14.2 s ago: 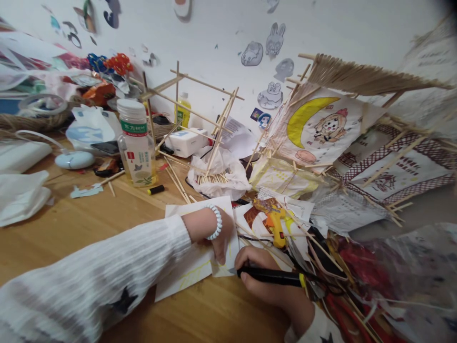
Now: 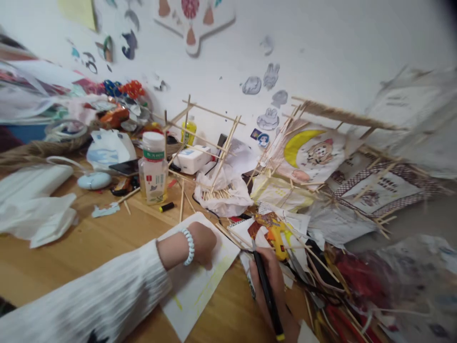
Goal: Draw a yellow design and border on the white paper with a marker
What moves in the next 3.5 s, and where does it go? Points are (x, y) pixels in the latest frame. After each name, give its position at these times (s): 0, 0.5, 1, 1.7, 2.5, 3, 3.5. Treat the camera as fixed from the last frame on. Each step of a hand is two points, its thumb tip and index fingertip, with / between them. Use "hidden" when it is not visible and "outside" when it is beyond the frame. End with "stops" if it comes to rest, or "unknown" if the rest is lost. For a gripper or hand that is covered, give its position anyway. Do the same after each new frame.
black marker with yellow end: (268, 293) (263, 275) (271, 241) (258, 242) (254, 243) stops
white paper with yellow drawing: (198, 276) (200, 261) (199, 256) stops
left hand: (209, 272)/(203, 256) (206, 230)/(203, 236) (192, 207)/(187, 217) (178, 197)/(178, 185) (187, 203)/(187, 201) (183, 201)/(181, 196) (173, 193)/(174, 191)
right hand: (254, 261)/(255, 252) (266, 253)/(260, 240) (283, 247)/(281, 240) (265, 247)/(265, 237) (271, 255)/(264, 249) (267, 264)/(258, 258) (267, 264)/(260, 255)

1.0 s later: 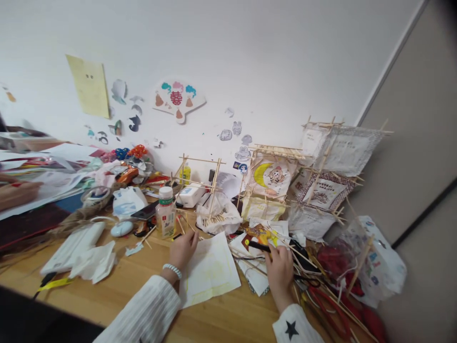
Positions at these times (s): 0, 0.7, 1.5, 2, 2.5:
black marker with yellow end: (258, 246) (250, 249) stops
left hand: (197, 233)/(195, 241) (186, 227)/(185, 218) (194, 229)/(193, 229) (191, 229)/(189, 226) (183, 225)/(182, 223)
right hand: (268, 248)/(267, 244) (257, 252)/(255, 244) (259, 256)/(255, 253) (257, 262)/(251, 260) (258, 263)/(253, 258)

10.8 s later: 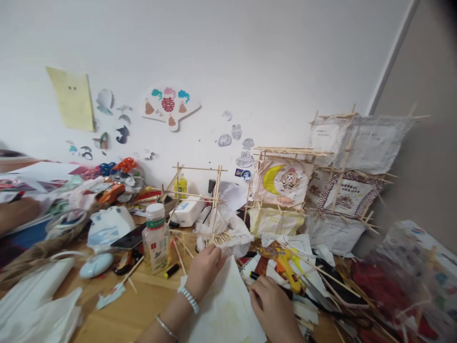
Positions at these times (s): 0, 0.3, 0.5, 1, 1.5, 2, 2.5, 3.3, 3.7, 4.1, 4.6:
black marker with yellow end: (257, 277) (257, 277) (257, 277) (257, 277) (257, 277) (257, 277) (257, 277) (257, 277) (257, 277) (257, 277) (276, 255)
left hand: (223, 254)/(219, 262) (214, 252)/(216, 260) (216, 251)/(218, 250) (221, 253)/(211, 243) (224, 254)/(209, 237) (223, 253)/(216, 239) (224, 256)/(218, 243) (215, 252)/(208, 239) (218, 252)/(216, 258) (218, 255)/(218, 261) (217, 251)/(216, 256)
right hand: (258, 290)/(253, 298) (259, 290)/(252, 298) (259, 290)/(252, 298) (257, 288)/(253, 297) (257, 288)/(254, 298) (219, 296)/(212, 268) (192, 301)/(192, 270) (285, 292)/(272, 285) (283, 297)/(282, 304) (297, 297)/(288, 294) (288, 264)/(288, 264)

